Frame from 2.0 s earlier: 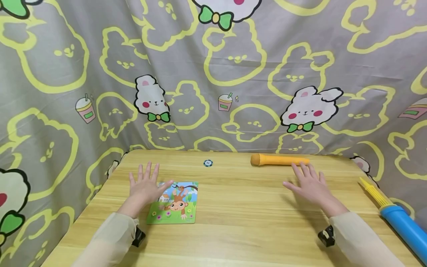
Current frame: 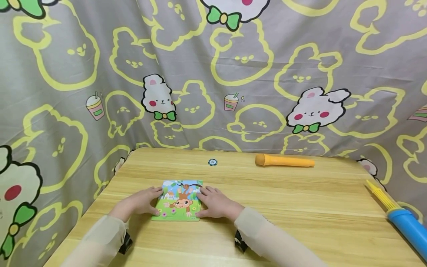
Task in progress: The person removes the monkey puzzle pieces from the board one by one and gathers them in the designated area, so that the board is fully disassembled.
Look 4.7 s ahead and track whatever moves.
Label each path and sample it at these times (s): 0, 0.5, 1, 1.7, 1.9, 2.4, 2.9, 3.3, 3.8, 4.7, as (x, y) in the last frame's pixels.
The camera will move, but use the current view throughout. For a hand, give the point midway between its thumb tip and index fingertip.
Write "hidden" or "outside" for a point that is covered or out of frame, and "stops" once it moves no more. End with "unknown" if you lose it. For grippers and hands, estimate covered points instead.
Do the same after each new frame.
monkey puzzle board: (179, 201) (188, 203) (204, 204) (229, 209) (234, 210) (239, 211) stops
puzzle piece with cloud and leaves: (169, 186) (169, 186) (169, 186) (169, 186) (169, 186) (169, 186) (169, 186) (169, 186) (225, 193) (226, 192)
left hand: (161, 204) (170, 206) (186, 207) (211, 211) (216, 213) unknown
right hand: (195, 206) (204, 207) (222, 210) (249, 215) (254, 216) (260, 217) (246, 200) (228, 197) (225, 199) (224, 198)

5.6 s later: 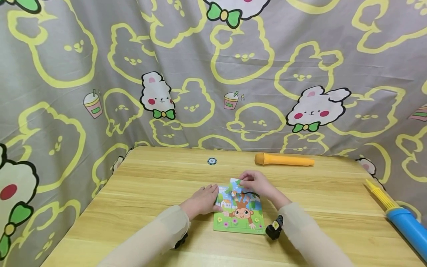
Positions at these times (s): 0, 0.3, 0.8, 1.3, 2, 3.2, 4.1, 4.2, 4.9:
puzzle piece with cloud and leaves: (236, 185) (256, 183) (272, 186) stops
right hand: (240, 183) (261, 180) (276, 183) (276, 183) (277, 182) (237, 196) (232, 198) stops

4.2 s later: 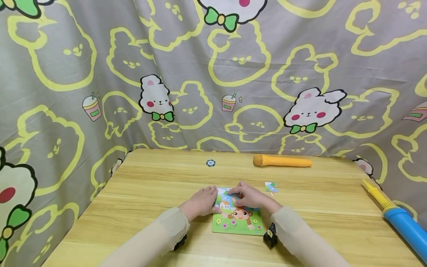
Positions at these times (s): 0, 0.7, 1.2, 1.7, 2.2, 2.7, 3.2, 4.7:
puzzle piece with monkey tail: (234, 194) (235, 194) (236, 193) (237, 194) (236, 194) (254, 185) (285, 185) (296, 188)
right hand: (231, 200) (231, 200) (235, 193) (240, 195) (241, 197) (260, 185) (291, 182) (299, 181)

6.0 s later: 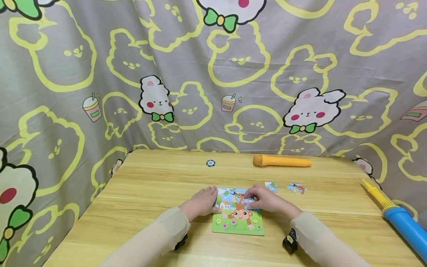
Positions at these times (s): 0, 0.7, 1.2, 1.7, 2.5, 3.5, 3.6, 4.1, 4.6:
puzzle piece with tree branch: (251, 197) (251, 197) (249, 196) (249, 195) (289, 179) (324, 189) stops
right hand: (246, 205) (247, 205) (246, 201) (247, 196) (295, 177) (332, 187) (332, 187) (332, 188) (316, 177)

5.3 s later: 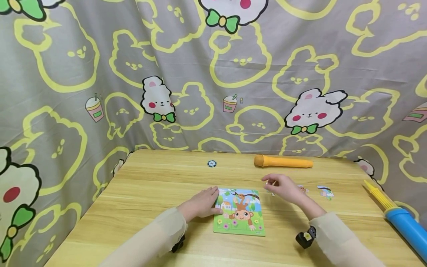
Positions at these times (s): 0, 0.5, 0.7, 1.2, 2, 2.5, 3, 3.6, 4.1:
puzzle piece with house: (225, 208) (225, 208) (225, 208) (225, 208) (225, 206) (226, 206) (229, 204) (254, 199) (278, 209)
right hand: (264, 184) (235, 204) (230, 208) (228, 211) (228, 210) (230, 205) (233, 203) (262, 199) (287, 210)

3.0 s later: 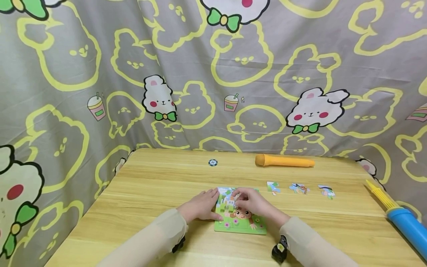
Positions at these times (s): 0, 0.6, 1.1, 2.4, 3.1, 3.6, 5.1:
puzzle piece with house: (230, 203) (255, 198) (279, 208) (279, 212) (280, 212) hidden hidden
right hand: (234, 202) (263, 198) (288, 209) (287, 211) (263, 201) (243, 209) (240, 206)

